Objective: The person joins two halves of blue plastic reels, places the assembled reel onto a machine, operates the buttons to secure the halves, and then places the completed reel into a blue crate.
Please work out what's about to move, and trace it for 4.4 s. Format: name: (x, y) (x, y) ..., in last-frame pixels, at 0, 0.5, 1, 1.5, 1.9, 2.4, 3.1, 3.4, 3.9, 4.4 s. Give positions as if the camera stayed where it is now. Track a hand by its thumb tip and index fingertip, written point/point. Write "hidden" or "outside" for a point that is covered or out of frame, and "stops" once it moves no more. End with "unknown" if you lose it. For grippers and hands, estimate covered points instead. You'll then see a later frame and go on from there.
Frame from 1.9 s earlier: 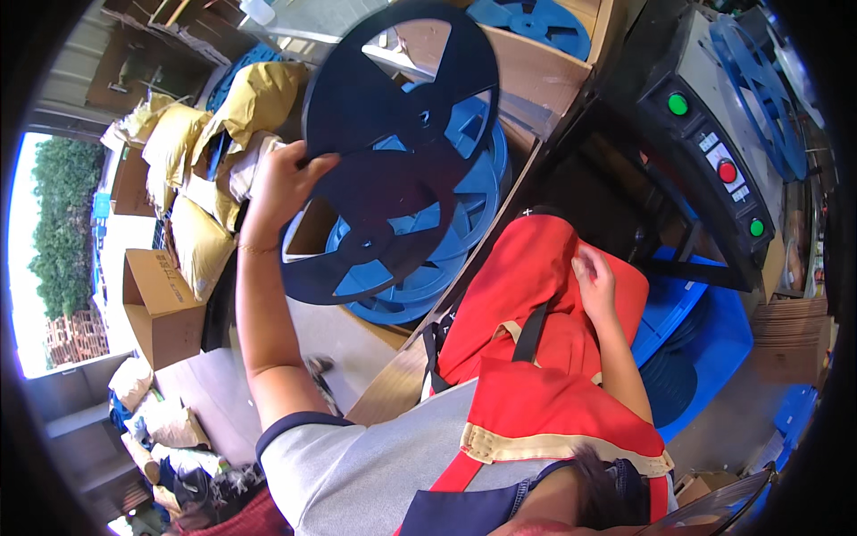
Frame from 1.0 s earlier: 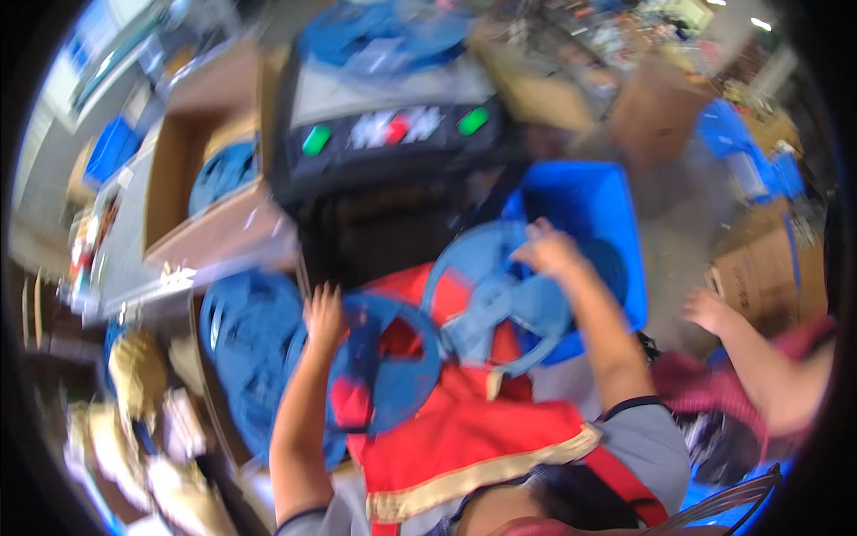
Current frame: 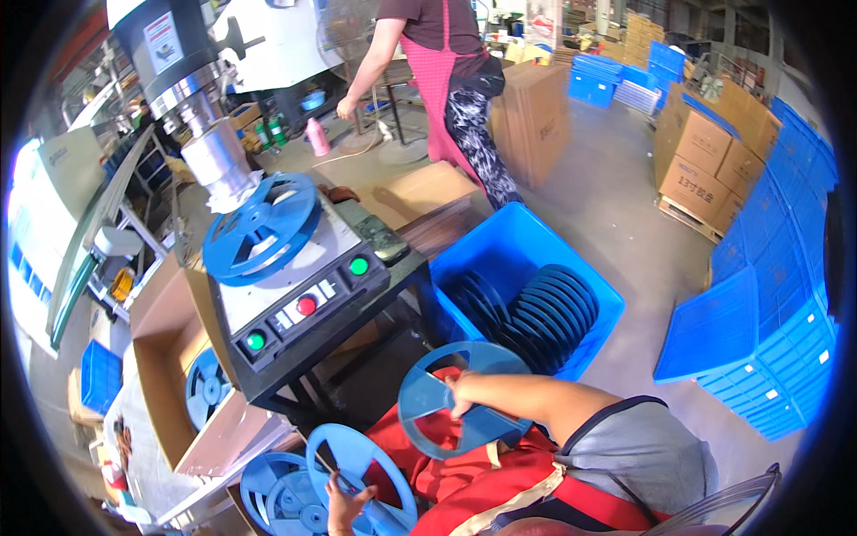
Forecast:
blue plastic reel half: (362, 482) (323, 462) (352, 413) (334, 425) (332, 426) (337, 392) (398, 323) (425, 293) (406, 228) (268, 226)
blue plastic reel half: (467, 399) (450, 391) (398, 367) (382, 397) (380, 400) (386, 375) (441, 296) (472, 249) (432, 200) (276, 240)
blue plastic reel: (262, 228) (262, 228) (262, 228) (262, 228) (262, 228) (262, 228) (262, 228) (262, 228) (227, 291) (312, 411)
left hand: (375, 491)/(336, 474) (346, 464)/(298, 435) (381, 431)/(333, 379) (386, 438)/(325, 383) (378, 435)/(329, 386) (380, 402)/(351, 363) (425, 371)/(367, 306) (359, 309)/(324, 264) (188, 320)/(179, 317) (288, 403)/(288, 391)
right hand: (454, 422)/(451, 377) (456, 412)/(443, 367) (390, 425)/(342, 360) (385, 434)/(342, 370) (383, 432)/(343, 371) (390, 400)/(358, 349) (409, 363)/(390, 304) (416, 337)/(407, 289) (436, 225)/(421, 179) (274, 244)/(256, 213)

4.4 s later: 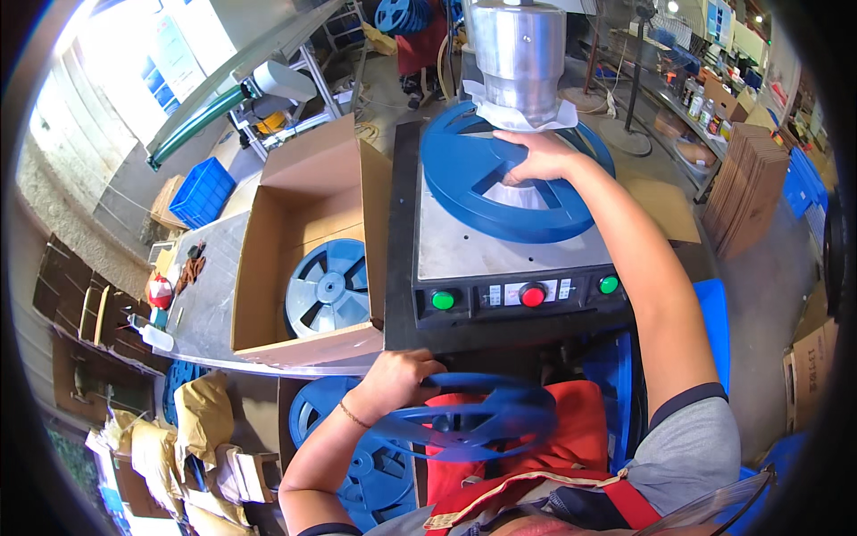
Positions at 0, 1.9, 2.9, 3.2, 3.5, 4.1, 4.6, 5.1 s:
blue plastic reel: (462, 418) (691, 367) hidden hidden hidden hidden hidden hidden
blue plastic reel half: (368, 476) (368, 476) (361, 463) (351, 448) (373, 436) (432, 435) (450, 435) (503, 425)
blue plastic reel half: (325, 409) (325, 409) (325, 409) (325, 409) (325, 409) (345, 420) (316, 492) hidden
left hand: (433, 388)/(440, 374) (421, 460)/(414, 453) (415, 436)/(408, 446) (415, 422)/(401, 428) (432, 451)/(422, 448) (354, 410)/(329, 418) (335, 480)/(307, 448) (549, 434)/(547, 392)
right hand: (511, 188)/(499, 134) (715, 379)/(710, 378) (640, 400)/(639, 396) (540, 397)/(537, 391) (438, 408)/(436, 410) (463, 448)/(464, 407) (432, 446)/(451, 398) (454, 454)/(480, 404)

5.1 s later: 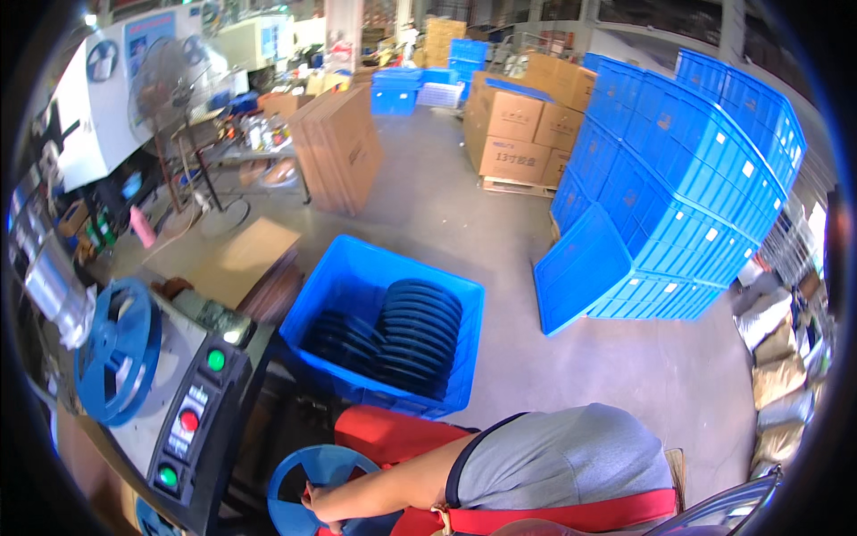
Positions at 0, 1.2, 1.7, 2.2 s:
blue plastic reel half: (328, 490) (284, 500) (281, 485) (278, 482)
blue plastic reel half: hidden (283, 531) (279, 515) (278, 509)
left hand: (319, 468)/(281, 452) (321, 530)/(248, 511) (319, 509)/(246, 487) (320, 505)/(246, 482)
right hand: outside/(307, 498) (316, 522)/(253, 485) (315, 507)/(257, 469) (313, 503)/(255, 464)

